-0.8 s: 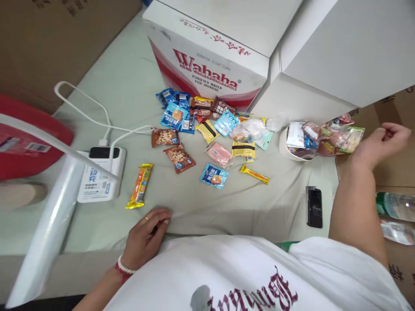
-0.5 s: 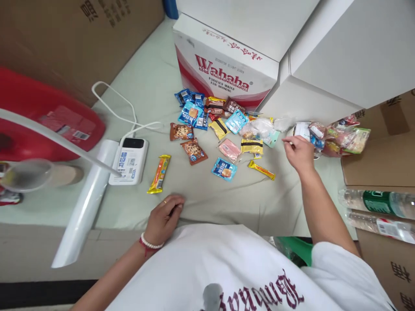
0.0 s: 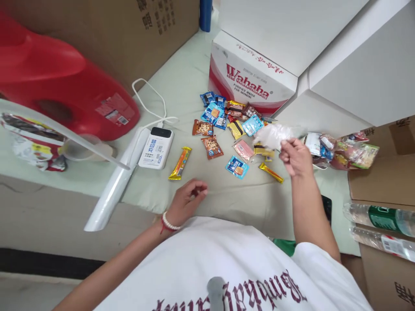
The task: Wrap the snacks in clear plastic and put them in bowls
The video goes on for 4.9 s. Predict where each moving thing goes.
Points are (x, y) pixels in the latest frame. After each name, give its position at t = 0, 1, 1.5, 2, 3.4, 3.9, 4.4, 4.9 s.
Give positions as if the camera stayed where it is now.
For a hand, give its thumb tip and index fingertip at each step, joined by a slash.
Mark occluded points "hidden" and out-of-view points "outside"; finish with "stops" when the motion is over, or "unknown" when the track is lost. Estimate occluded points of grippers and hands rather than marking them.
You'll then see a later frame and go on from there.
clear plastic sheet: (276, 136) (241, 172) (243, 181) (238, 167) (226, 186) (227, 184) (229, 184) (235, 192)
small folded translucent plastic piece: (263, 137) (203, 177) stops
left hand: (208, 191)/(208, 188) (235, 168)/(229, 172) (241, 179)/(236, 172) (209, 153)/(203, 161) (228, 179)/(224, 185) (208, 170)/(207, 175) (207, 164)/(205, 172) (207, 174)/(199, 171)
right hand: (278, 141)/(280, 145) (248, 177)/(247, 180) (250, 188)/(249, 190) (267, 179)/(265, 182) (233, 186)/(228, 175) (261, 180)/(255, 176) (255, 187)/(258, 187) (265, 189)/(269, 192)

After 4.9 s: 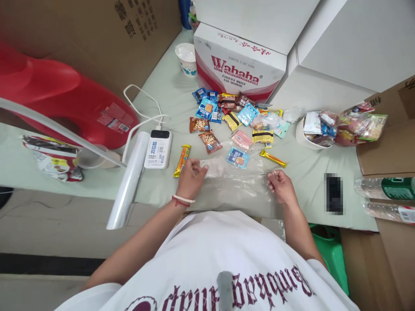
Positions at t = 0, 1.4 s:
clear plastic sheet: (237, 180) (247, 184)
left hand: (207, 165)/(200, 164) (218, 186)/(222, 187)
right hand: (267, 173)/(272, 176) (276, 182)/(280, 185)

